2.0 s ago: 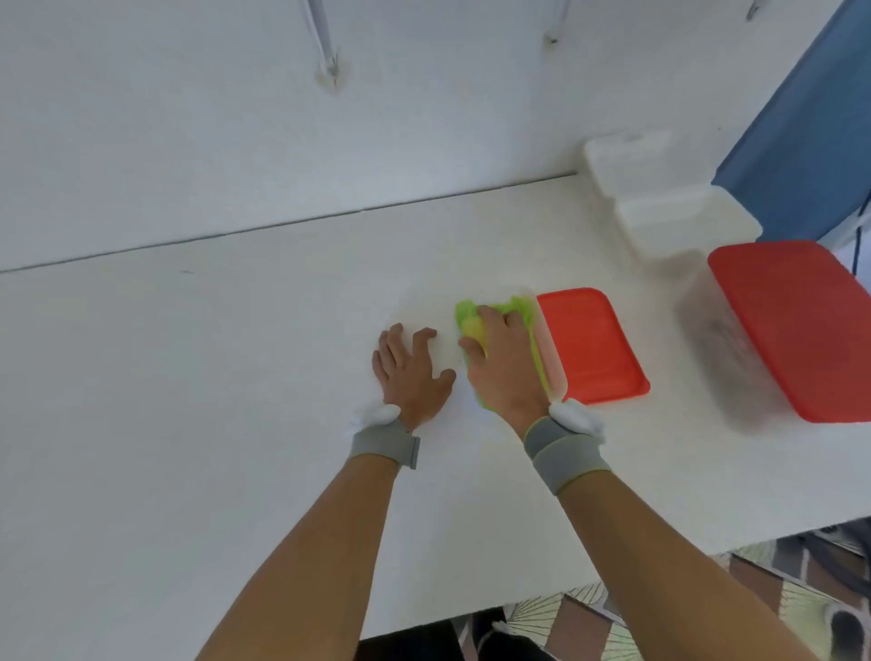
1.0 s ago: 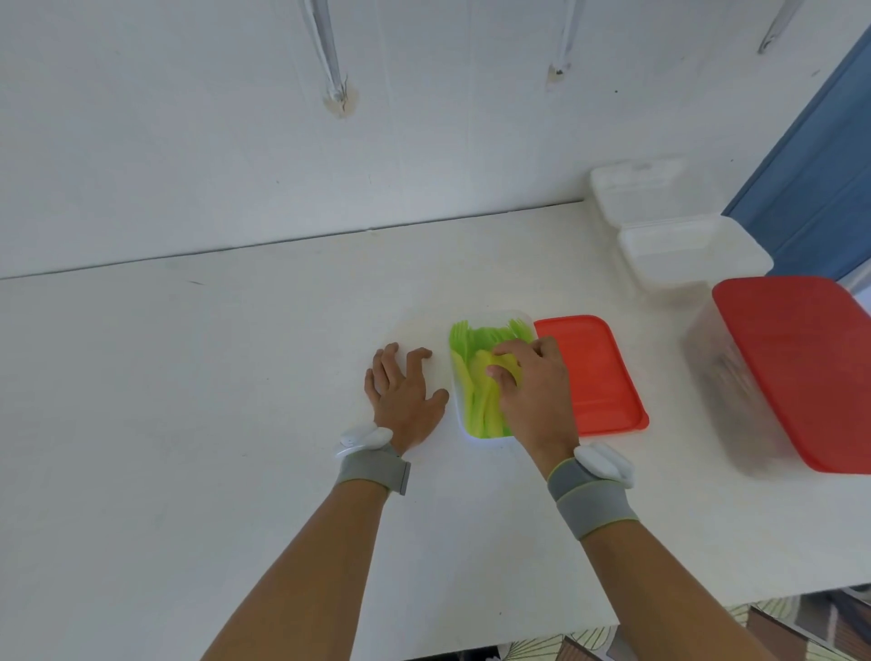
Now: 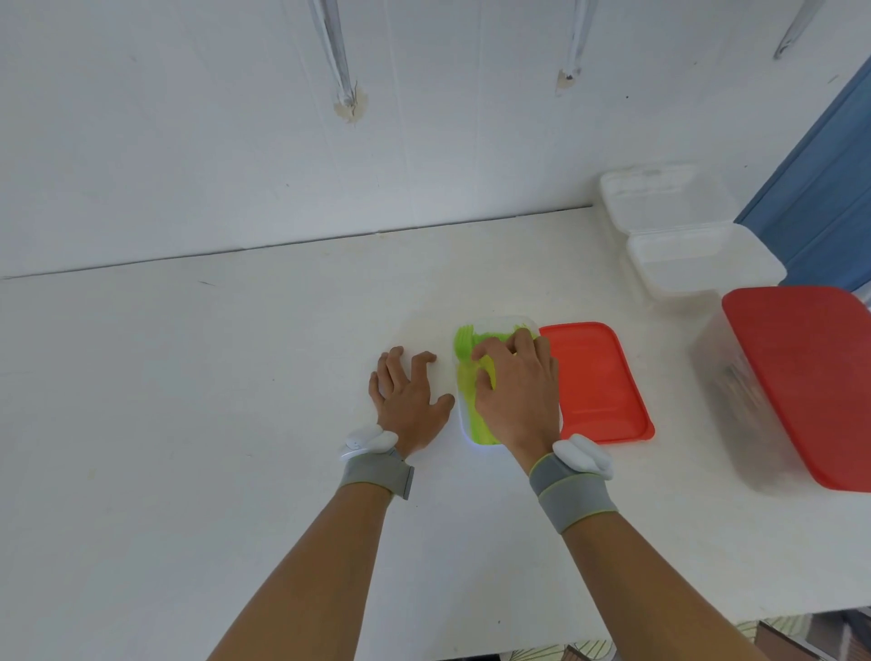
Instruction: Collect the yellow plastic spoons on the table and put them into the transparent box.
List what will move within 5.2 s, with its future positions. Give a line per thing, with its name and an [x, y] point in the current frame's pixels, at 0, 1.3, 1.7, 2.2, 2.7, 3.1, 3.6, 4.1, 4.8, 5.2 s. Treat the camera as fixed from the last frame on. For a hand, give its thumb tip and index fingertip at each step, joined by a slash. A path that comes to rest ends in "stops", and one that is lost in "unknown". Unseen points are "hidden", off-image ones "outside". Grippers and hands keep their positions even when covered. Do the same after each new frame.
left hand: [443, 394]/[430, 357] [446, 395]/[430, 358] [447, 396]/[430, 358] [444, 395]/[431, 357] [443, 399]/[435, 346] [441, 398]/[434, 349] [440, 397]/[434, 352] [441, 397]/[435, 352] [434, 386]/[424, 339] [564, 337]/[577, 321]
right hand: [484, 374]/[478, 365] [490, 375]/[496, 372] [470, 373]/[472, 352] [476, 375]/[482, 367] [483, 368]/[468, 329] [475, 373]/[476, 336] [465, 375]/[468, 334] [463, 373]/[467, 333] [491, 363]/[493, 333] [629, 408]/[641, 391]

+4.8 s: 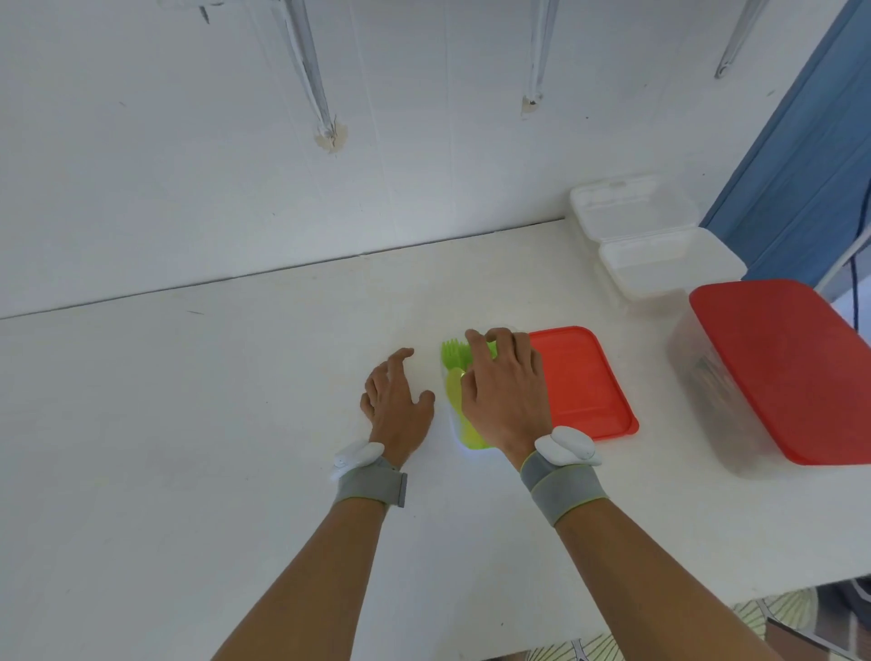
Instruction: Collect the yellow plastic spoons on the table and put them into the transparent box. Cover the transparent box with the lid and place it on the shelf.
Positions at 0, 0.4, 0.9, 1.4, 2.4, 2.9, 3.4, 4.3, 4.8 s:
small transparent box: [487, 391] [487, 391] [487, 391] [487, 391] [487, 391] [487, 391] [490, 401] [496, 418] [494, 416]
small red lid: [581, 383] [581, 383] [590, 362] [521, 343] [493, 386] stops
left hand: [423, 397]/[411, 353] [543, 340]/[554, 325] [618, 336]/[577, 338] [469, 320]/[476, 323] [445, 375]/[438, 374] [443, 371]/[439, 374] [445, 332]/[450, 341] [443, 326]/[448, 346] [441, 351]/[444, 377]
right hand: [476, 370]/[476, 342] [611, 405]/[621, 388] [607, 402]/[622, 381] [564, 341]/[557, 339] [533, 376]/[534, 364] [531, 371]/[531, 369] [512, 329]/[507, 327] [506, 318]/[496, 326] [523, 342]/[519, 328]

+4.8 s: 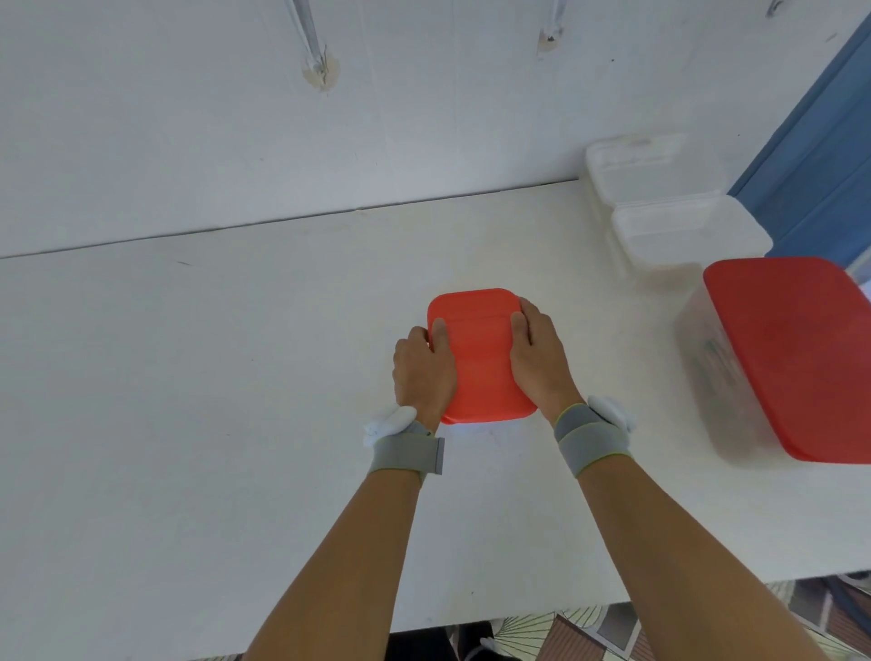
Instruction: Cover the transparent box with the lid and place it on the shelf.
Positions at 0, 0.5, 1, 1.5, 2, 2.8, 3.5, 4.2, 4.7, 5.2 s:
small transparent box: [483, 388] [483, 388] [485, 390] [483, 389] [483, 388] [452, 417] outside outside outside outside
small red lid: [482, 356] [481, 355] [482, 356] [482, 352] [480, 347] [444, 314] hidden outside outside outside
left hand: [433, 317]/[435, 344] [434, 318]/[441, 345] [442, 323]/[444, 366] [439, 333]/[440, 348] [440, 343]/[455, 340] [350, 316]/[393, 330] outside outside outside outside
right hand: [521, 312]/[519, 297] [514, 314]/[517, 303] [517, 316]/[510, 316] [521, 332]/[516, 321] [526, 352]/[526, 326] [558, 318]/[557, 243] unknown

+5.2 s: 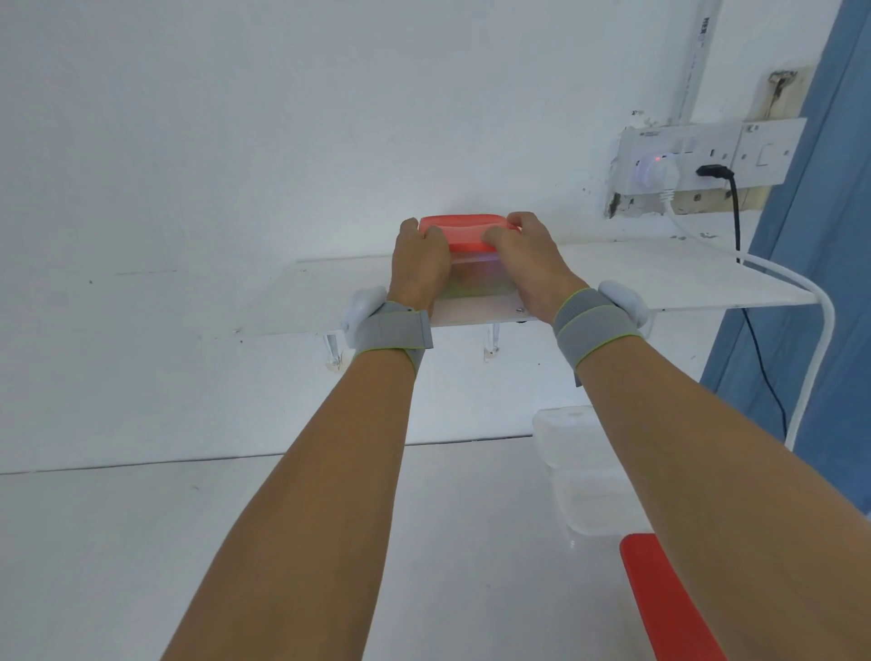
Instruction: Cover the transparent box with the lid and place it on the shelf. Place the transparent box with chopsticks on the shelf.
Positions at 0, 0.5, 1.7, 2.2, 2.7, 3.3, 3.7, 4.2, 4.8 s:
large transparent box with red lid: [664, 604] [664, 604] outside outside [738, 362] [288, 242] [313, 262] [322, 257] [328, 255]
left hand: [430, 232]/[426, 221] [485, 293]/[478, 260] outside/[699, 638] [867, 586]/[828, 542] [562, 213]/[609, 249] [189, 172]/[251, 193] [233, 208]/[278, 227] [283, 204]/[264, 195] [282, 201]/[251, 193]
right hand: [490, 235]/[500, 222] [577, 276]/[576, 258] outside outside outside/[827, 168] [268, 236]/[327, 198] [308, 252]/[341, 225] [313, 247]/[347, 220] [314, 247]/[351, 222]

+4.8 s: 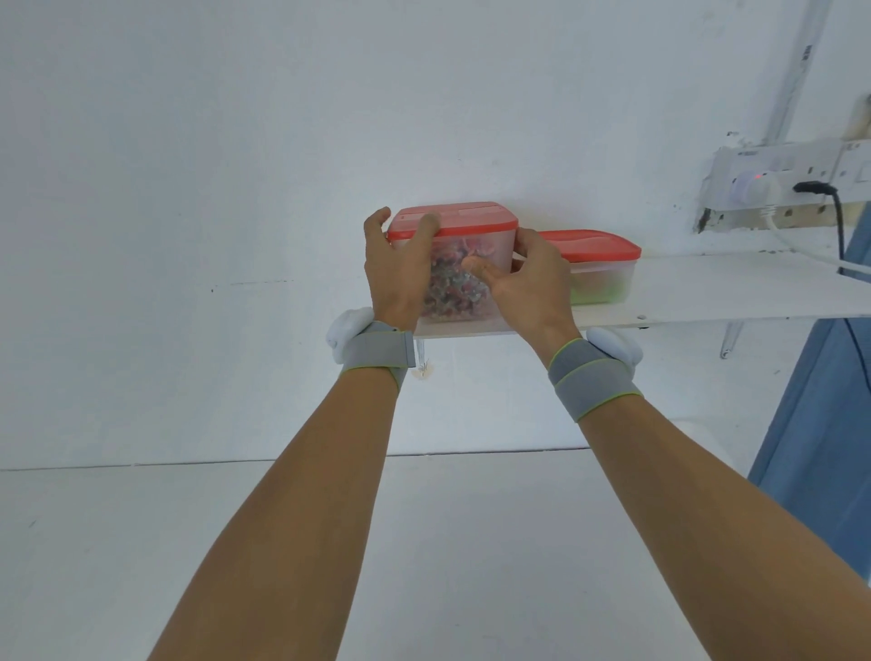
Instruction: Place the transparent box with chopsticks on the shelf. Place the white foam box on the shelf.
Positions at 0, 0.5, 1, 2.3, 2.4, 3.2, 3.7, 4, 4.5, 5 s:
white foam clamshell box: [704, 487] [704, 487] [704, 487] [729, 502] [755, 518] [868, 291] [784, 265] [776, 259] [811, 259] [789, 254]
left hand: [431, 217]/[394, 211] [519, 389]/[503, 372] [652, 473]/[625, 483] [675, 482]/[655, 507] [691, 488]/[670, 516] [815, 252]/[752, 272] [707, 241]/[712, 257] [698, 228]/[683, 247] [695, 238]/[729, 276] [713, 226]/[707, 252]
right hand: [461, 257]/[487, 236] [596, 424]/[600, 417] [766, 500]/[771, 505] [818, 494]/[803, 488] [860, 511]/[836, 497] outside [863, 237]/[862, 245] outside/[865, 234] outside [868, 242]/[865, 214]

